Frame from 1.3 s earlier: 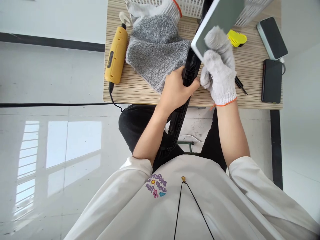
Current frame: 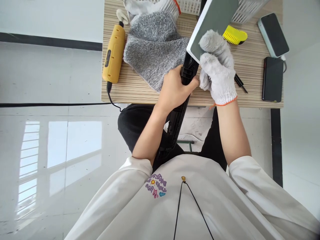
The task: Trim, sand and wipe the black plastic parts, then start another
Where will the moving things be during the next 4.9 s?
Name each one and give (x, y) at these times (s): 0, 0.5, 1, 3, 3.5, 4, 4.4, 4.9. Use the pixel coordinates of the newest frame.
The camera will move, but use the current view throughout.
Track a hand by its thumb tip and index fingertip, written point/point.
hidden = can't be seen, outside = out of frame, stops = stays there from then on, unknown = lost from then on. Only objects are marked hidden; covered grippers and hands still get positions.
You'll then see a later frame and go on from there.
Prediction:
green and white sanding block: (214, 22) (210, 25) (210, 26) (208, 28) (210, 26) (212, 25) (233, 8) (272, 21)
right hand: (201, 46)/(202, 41) (199, 47)/(200, 43) (201, 47)/(200, 41) (200, 45)/(199, 40) (201, 46)/(200, 39) (202, 44)/(202, 35) (208, 45)/(204, 36) (236, 35)/(233, 22)

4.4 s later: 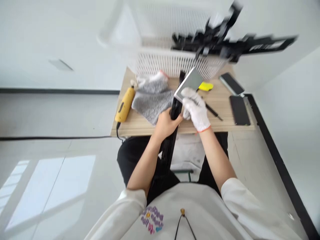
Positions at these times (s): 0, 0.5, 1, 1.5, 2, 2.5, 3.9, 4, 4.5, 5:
long black plastic part: (174, 117) (173, 117) (172, 122) (175, 115) (184, 100) (186, 105) (187, 102) (188, 102) (189, 100) (180, 93)
green and white sanding block: (189, 85) (213, 84) (194, 102) (198, 100) stops
yellow rotary tool: (125, 105) (125, 105) (125, 105) (125, 105) (125, 105) (124, 103) (155, 92) (155, 93) (161, 104) (156, 108)
left hand: (182, 114)/(177, 116) (183, 113)/(178, 115) (179, 108)/(175, 116) (170, 89)/(171, 96) (149, 88)/(148, 90) (126, 112)/(123, 107) (153, 104)/(149, 91) (153, 107)/(150, 93) (158, 117)/(152, 102) (153, 121)/(146, 107)
right hand: (182, 97)/(181, 92) (199, 90)/(198, 82) (195, 95)/(193, 89) (177, 138)/(178, 107) (189, 122)/(180, 103) (189, 117)/(180, 110) (190, 114)/(182, 110) (190, 114)/(182, 111) (191, 113)/(182, 109) (184, 98)/(172, 101)

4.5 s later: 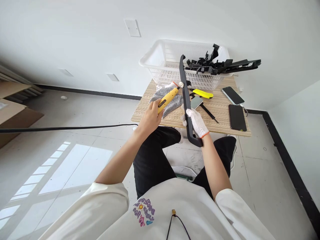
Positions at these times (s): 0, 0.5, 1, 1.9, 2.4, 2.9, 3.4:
long black plastic part: (186, 101) (181, 96) (176, 87) stops
yellow rotary tool: (166, 101) (162, 103) (158, 102) (158, 110) (157, 118) (156, 127) (139, 105)
left hand: (163, 111)/(162, 100) (159, 113)/(157, 103) (155, 112)/(154, 102) (153, 119)/(152, 109) (151, 126)/(152, 117) (150, 135)/(152, 127) (139, 113)/(137, 107)
right hand: (186, 110)/(182, 108) (183, 99)/(176, 102) (177, 91)/(172, 97) stops

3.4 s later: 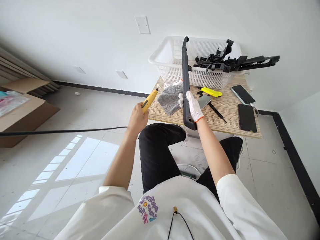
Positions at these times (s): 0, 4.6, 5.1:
yellow rotary tool: (148, 102) (154, 97) (154, 98)

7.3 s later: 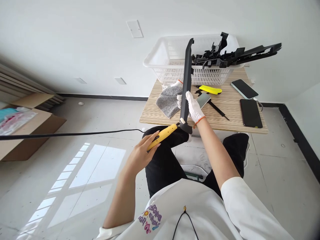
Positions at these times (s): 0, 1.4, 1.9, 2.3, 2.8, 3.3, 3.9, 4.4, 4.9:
long black plastic part: (186, 87) hidden hidden hidden (183, 92) (183, 92) (184, 92) stops
yellow rotary tool: (162, 137) (173, 103) (179, 69) (187, 59) (170, 51) (170, 56) (168, 71) (169, 85) (170, 99)
left hand: (158, 144)/(160, 131) (171, 111)/(170, 100) (176, 80)/(176, 68) (180, 68)/(184, 61) (168, 61)/(168, 48) (166, 67)/(167, 52) (165, 82)/(165, 69) (165, 96)/(164, 83) (166, 109)/(166, 97)

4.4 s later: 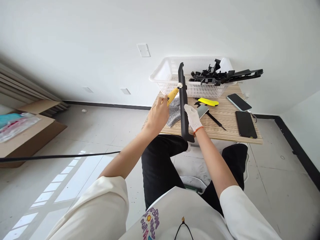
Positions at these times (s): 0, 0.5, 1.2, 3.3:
yellow rotary tool: (170, 97) (171, 109) (170, 124) (155, 111)
left hand: (166, 107)/(166, 96) (167, 119)/(168, 108) (165, 133)/(166, 122) outside/(192, 195)

